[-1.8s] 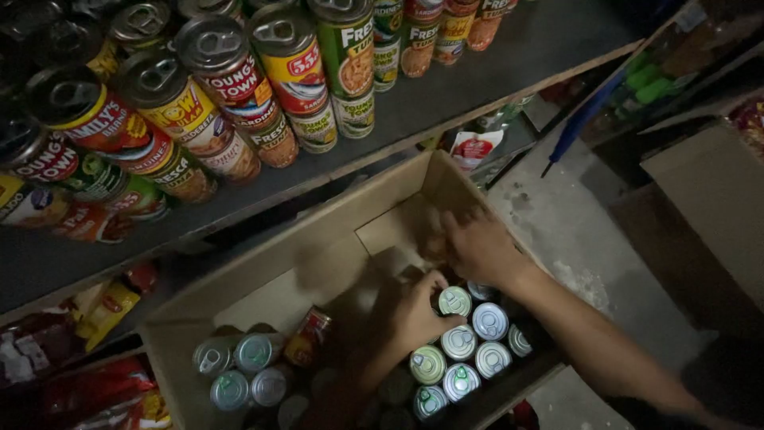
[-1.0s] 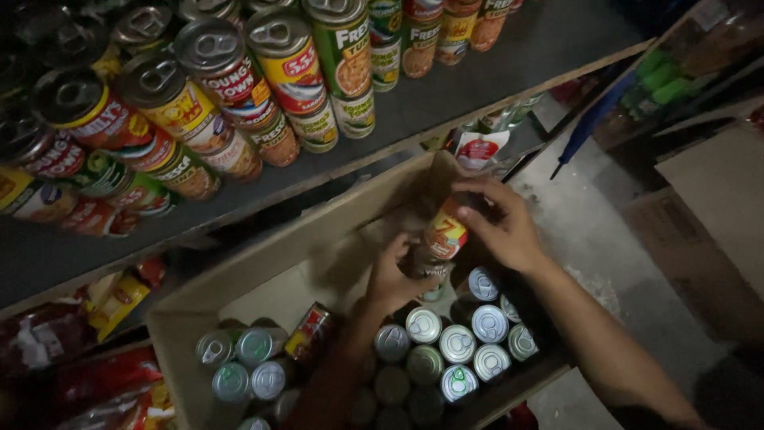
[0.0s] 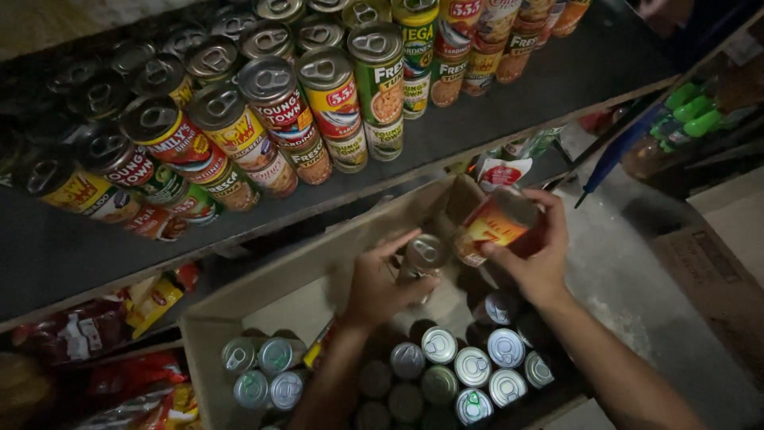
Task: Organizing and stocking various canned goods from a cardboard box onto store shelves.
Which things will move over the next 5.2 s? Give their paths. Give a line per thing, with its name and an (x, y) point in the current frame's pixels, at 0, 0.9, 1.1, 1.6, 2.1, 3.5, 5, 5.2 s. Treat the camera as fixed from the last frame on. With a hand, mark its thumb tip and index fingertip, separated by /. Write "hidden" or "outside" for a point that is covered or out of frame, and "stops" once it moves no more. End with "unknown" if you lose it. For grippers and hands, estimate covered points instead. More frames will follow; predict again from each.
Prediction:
orange Lucky 7 can: (492, 227) (478, 250) (477, 245) (460, 255) (462, 247) (574, 4) hidden hidden
red Young's Town sardines can: (420, 265) (451, 318) (452, 314) (451, 337) (448, 325) (538, 73) hidden hidden
left hand: (434, 281)/(419, 230) (441, 296)/(449, 241) (439, 293)/(447, 243) (439, 267)/(472, 275) (421, 279)/(458, 250) (581, 92)/(544, 54) (429, 363)/(436, 332) (430, 356)/(440, 332)
right hand: (480, 249)/(515, 198) (486, 285)/(481, 223) (486, 281)/(476, 231) (474, 294)/(462, 237) (465, 309)/(460, 225) (543, 57)/(583, 3) (460, 334)/(446, 302) (470, 321)/(476, 305)

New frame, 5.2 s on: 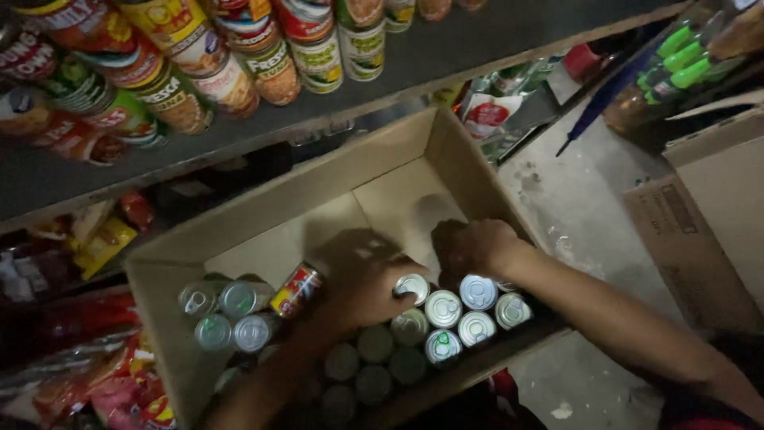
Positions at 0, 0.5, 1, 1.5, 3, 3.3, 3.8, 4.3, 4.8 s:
Uni-Pak squid can: (454, 248) (431, 188) (438, 194) (497, 142) (563, 176) (590, 102) (615, 4) outside outside
yellow Wow Ulam can: (411, 290) (394, 257) (403, 244) (404, 177) (664, 54) (671, 7) outside outside outside
left hand: (414, 296)/(425, 273) (405, 262)/(388, 215) (427, 247)/(416, 197) (431, 205)/(411, 137) (591, 113)/(608, 37) (611, 92)/(605, 36) (618, 11)/outside (622, 31)/outside (608, 27)/outside
right hand: (455, 262)/(461, 247) (448, 197)/(449, 143) (457, 206)/(455, 138) (494, 173)/(525, 104) (548, 199)/(537, 147) (568, 122)/(587, 76) (583, 10)/outside outside outside

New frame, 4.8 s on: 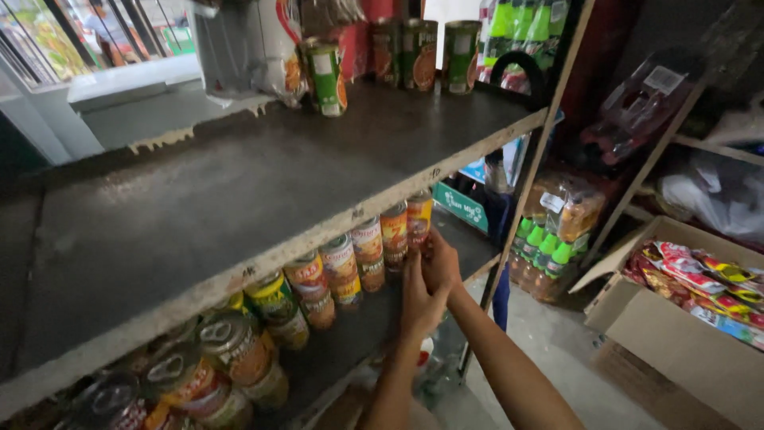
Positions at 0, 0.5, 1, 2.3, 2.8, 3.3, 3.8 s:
Uni-Pak squid can: (417, 253) (417, 237) hidden hidden hidden hidden (385, 250)
yellow Wow Ulam can: (418, 217) (418, 204) hidden hidden hidden hidden (391, 207)
red and yellow 555 sardines can: hidden hidden outside outside outside outside (280, 427)
left hand: (451, 277)/(417, 246) (419, 338)/(414, 315) outside outside outside outside outside/(266, 414)
right hand: (413, 245)/(421, 224) (408, 250)/(420, 231) (385, 294)/(383, 266) outside outside outside outside/(325, 391)

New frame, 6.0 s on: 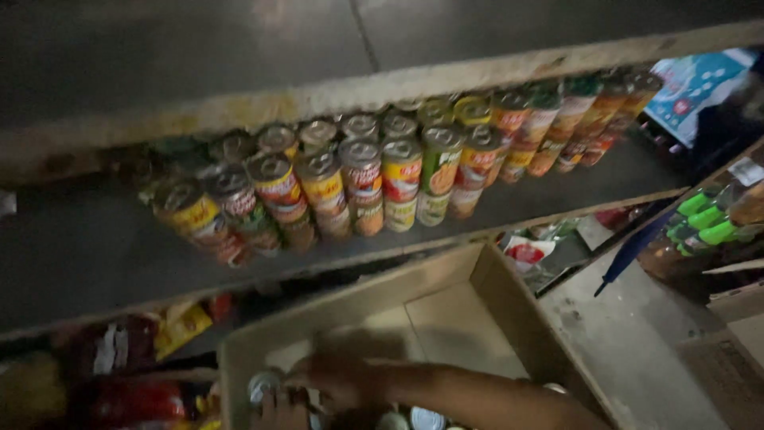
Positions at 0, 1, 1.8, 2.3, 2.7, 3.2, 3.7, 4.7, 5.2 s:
green Fresca tuna can: hidden (309, 403) (410, 271) (513, 192) (546, 170) (545, 162) (525, 163) (522, 146) hidden
green and white Young's Town can: hidden (277, 424) (394, 310) (473, 238) (481, 229) (489, 220) (496, 213) (499, 196) (488, 194)
left hand: (305, 415)/(297, 395) (331, 423)/(306, 401) (415, 320)/(389, 259) (494, 247)/(480, 201) (499, 219)/(498, 165) (500, 221)/(502, 165) (518, 285)/(500, 230) (524, 274)/(503, 220) (328, 418)/(326, 399)
right hand: (319, 396)/(282, 386) (312, 396)/(300, 368) (428, 275)/(442, 231) (477, 237)/(506, 181) (503, 207)/(518, 191) (507, 195)/(537, 156) (495, 202)/(515, 169) (493, 201)/(529, 166) (380, 366)/(371, 332)

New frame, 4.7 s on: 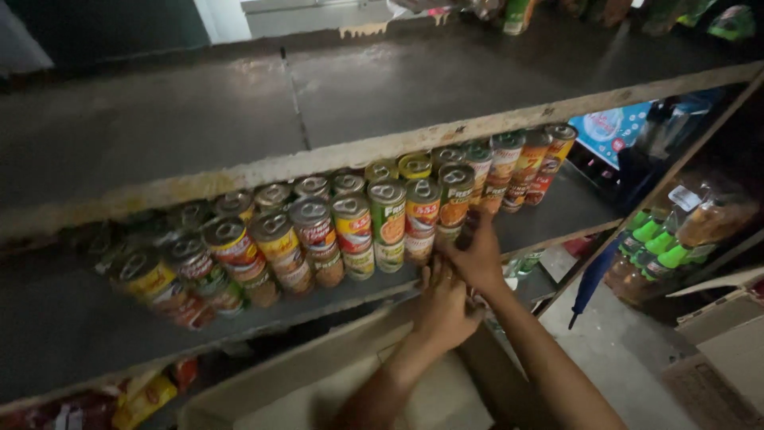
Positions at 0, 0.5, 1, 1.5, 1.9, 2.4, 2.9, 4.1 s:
blue Purefoods corned beef can: hidden outside outside outside (346, 402) (384, 353) (394, 335) (494, 205)
white Century Tuna can: hidden hidden outside outside (270, 414) (352, 413) (360, 393) (477, 246)
left hand: (478, 310)/(454, 260) outside outside outside outside/(258, 389) (371, 417)/(364, 365) (388, 402)/(365, 348) (473, 248)/(462, 217)
right hand: (442, 243)/(470, 209) (345, 419)/(334, 385) outside outside (374, 388)/(365, 347) (394, 364)/(394, 306) (393, 362)/(410, 288) (479, 238)/(497, 198)

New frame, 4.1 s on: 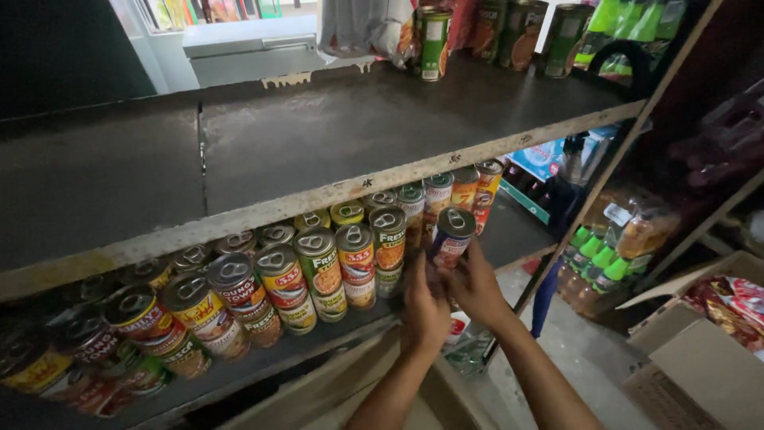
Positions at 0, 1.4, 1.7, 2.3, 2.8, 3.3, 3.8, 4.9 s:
blue Purefoods corned beef can: (451, 238) (423, 230) (424, 228) (431, 224) stops
white Century Tuna can: (439, 281) (418, 269) (419, 268) (424, 263) stops
green Fresca tuna can: hidden hidden hidden hidden hidden outside (368, 418) (443, 340)
green and orange tuna can: hidden hidden hidden hidden hidden outside outside (419, 383)
left hand: (438, 280)/(423, 250) (455, 311)/(422, 260) (454, 311)/(422, 258) (413, 342)/(406, 302) outside outside outside (451, 382)/(425, 349)
right hand: (442, 270)/(455, 228) (418, 260)/(428, 230) (416, 260)/(425, 231) (416, 300)/(446, 259) outside outside (385, 416)/(366, 381) (442, 387)/(466, 321)

